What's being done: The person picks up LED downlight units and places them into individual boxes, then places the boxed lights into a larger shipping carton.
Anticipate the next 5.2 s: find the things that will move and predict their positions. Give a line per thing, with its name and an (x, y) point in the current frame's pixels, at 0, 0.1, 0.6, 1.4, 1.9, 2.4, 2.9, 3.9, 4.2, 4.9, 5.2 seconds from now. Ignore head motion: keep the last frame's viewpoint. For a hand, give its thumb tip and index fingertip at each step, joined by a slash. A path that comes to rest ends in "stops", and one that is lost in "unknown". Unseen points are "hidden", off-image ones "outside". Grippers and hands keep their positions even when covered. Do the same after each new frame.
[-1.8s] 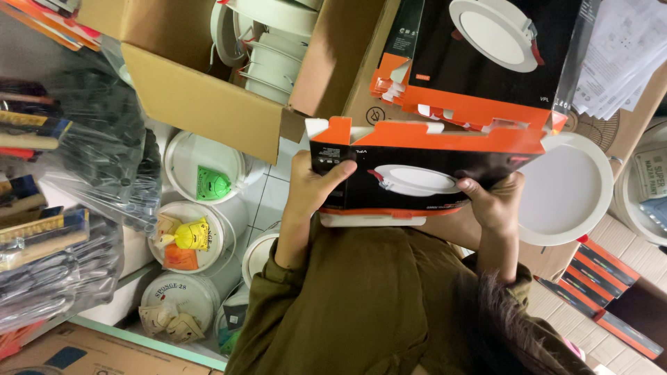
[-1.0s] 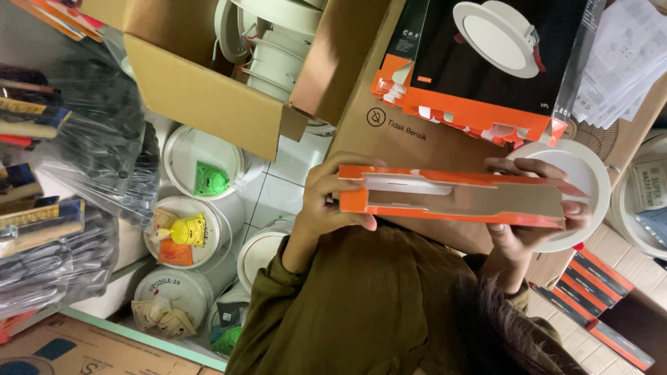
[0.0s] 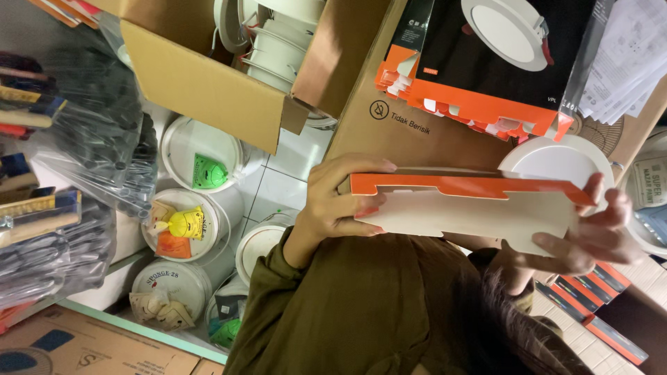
black and orange downlight box: (467, 204) (462, 204) (464, 188) (454, 193) (459, 198) (463, 196) (461, 198) (459, 198) (459, 196) (469, 203) (468, 205)
left hand: (384, 238)/(379, 200) (384, 234)/(378, 197) (378, 211)/(349, 165) (379, 202)/(376, 173) (366, 199)/(383, 177) (416, 237)/(395, 192) (415, 228)/(387, 199) (425, 233)/(407, 197) (426, 233)/(403, 172) (407, 236)/(398, 186) (400, 243)/(402, 203)
right hand: (504, 238)/(530, 234) (496, 243)/(531, 237) (516, 210)/(607, 190) (508, 217)/(578, 193) (510, 219)/(569, 195) (491, 223)/(542, 195) (499, 225)/(526, 201) (495, 220)/(465, 203) (479, 240)/(484, 179) (518, 245)/(537, 244) (514, 251)/(530, 240)

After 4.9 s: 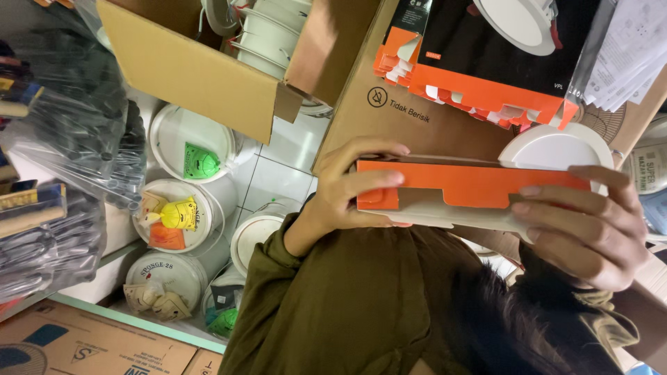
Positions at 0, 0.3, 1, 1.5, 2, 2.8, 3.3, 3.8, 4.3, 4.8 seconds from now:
left hand: (405, 226)/(397, 174) (398, 233)/(400, 192) (410, 236)/(401, 179) (411, 230)/(393, 193) (409, 228)/(382, 200) (414, 216)/(395, 174) (410, 219)/(389, 174) (388, 234)/(381, 202) (394, 216)/(371, 189) (393, 219)/(373, 178)
right hand: (518, 234)/(539, 232) (514, 240)/(531, 229) (486, 221)/(511, 191) (507, 225)/(508, 205) (509, 223)/(509, 211) (496, 216)/(510, 200) (516, 219)/(607, 162) (532, 206)/(579, 183) (511, 215)/(561, 192) (526, 200)/(582, 185)

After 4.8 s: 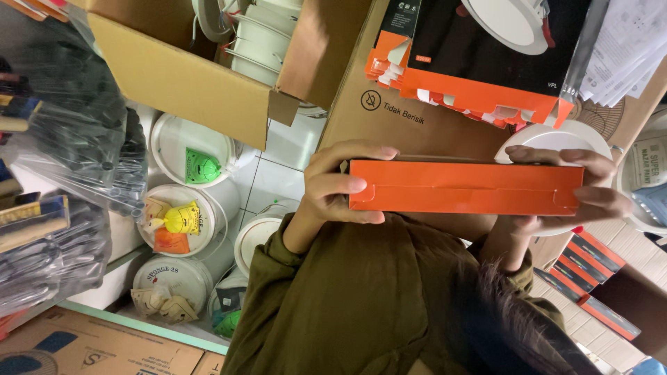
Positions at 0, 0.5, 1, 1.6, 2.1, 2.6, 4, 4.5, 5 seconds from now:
black and orange downlight box: (465, 186) (458, 184) (449, 179) (449, 174) (459, 178) (429, 181) (414, 180) (429, 184) (457, 106)
left hand: (386, 220)/(364, 179) (399, 227)/(369, 201) (389, 212)/(351, 194) (389, 205)/(345, 189) (388, 207)/(365, 165) (370, 250)/(325, 218) (367, 257)/(326, 231) (364, 232)/(325, 171) (333, 177)/(283, 95)
right hand: (520, 196)/(577, 180) (475, 207)/(515, 179) (475, 210)/(494, 174) (473, 207)/(493, 170) (550, 209)/(570, 184) (528, 188)/(513, 144) (477, 212)/(503, 152) (483, 214)/(516, 155) (588, 168)/(585, 127)

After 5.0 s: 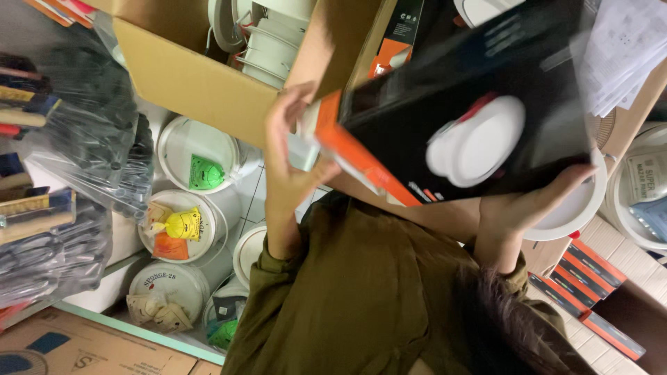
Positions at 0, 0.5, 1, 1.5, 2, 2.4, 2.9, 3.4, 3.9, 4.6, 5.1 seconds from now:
black and orange downlight box: (459, 115) (422, 92) (411, 172) (424, 185) (432, 183) (438, 175) (433, 172) (427, 176) (434, 178) (429, 180) (425, 190)
left hand: (340, 176)/(296, 99) (324, 154)/(297, 112) (355, 192)/(367, 138) (349, 193)/(375, 154) (368, 160)/(373, 110) (368, 154)/(385, 148) (373, 242)/(373, 161) (375, 194)/(357, 159) (383, 234)/(364, 148) (319, 194)/(338, 160) (329, 238)/(360, 167)
right hand: (584, 177)/(581, 139) (474, 173)/(503, 124) (479, 171)/(486, 131) (443, 199)/(467, 168) (486, 253)/(571, 160) (454, 221)/(516, 149) (451, 202)/(497, 155) (454, 204)/(491, 166) (520, 210)/(510, 168) (550, 200)/(529, 149) (508, 228)/(517, 164)

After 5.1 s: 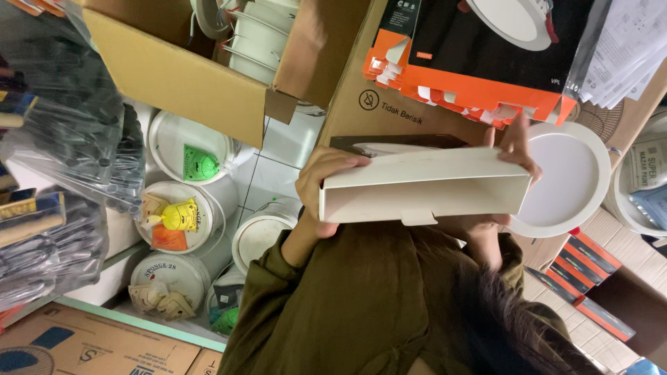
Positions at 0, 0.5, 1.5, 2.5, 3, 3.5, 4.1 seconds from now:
black and orange downlight box: (422, 182) (420, 182) (435, 179) (419, 169) (428, 138) (415, 152) (416, 169)
left hand: (321, 236)/(352, 160) (328, 219)/(346, 161) (386, 203)/(363, 150) (367, 206)/(348, 154) (369, 190)/(362, 134) (339, 126)/(337, 85) (336, 141)/(347, 135)
right hand: (508, 220)/(517, 151) (505, 228)/(503, 167) (496, 200)/(526, 160) (566, 183)/(509, 176) (534, 215)/(500, 161) (451, 200)/(483, 180) (443, 207)/(475, 185)

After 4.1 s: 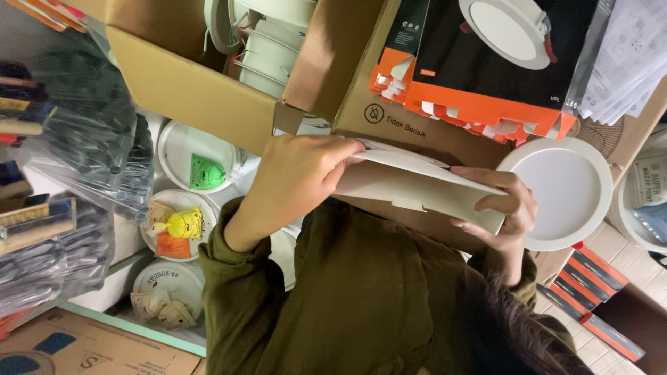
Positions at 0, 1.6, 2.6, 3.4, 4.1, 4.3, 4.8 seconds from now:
black and orange downlight box: (422, 184) (427, 189) (445, 160) (431, 144) (434, 158) stops
round white LED downlight: (554, 194) (554, 198) (662, 180) (471, 168) (420, 170) stops
left hand: (347, 155)/(358, 150) (363, 236)/(365, 162) (387, 210)/(380, 140) (397, 197)/(384, 128) (394, 199)/(382, 136) stops
right hand: (448, 222)/(478, 201) (564, 186)/(601, 176) outside (552, 191)/(559, 169) (475, 201)/(480, 187) (503, 180)/(508, 170) (519, 182)/(516, 175)

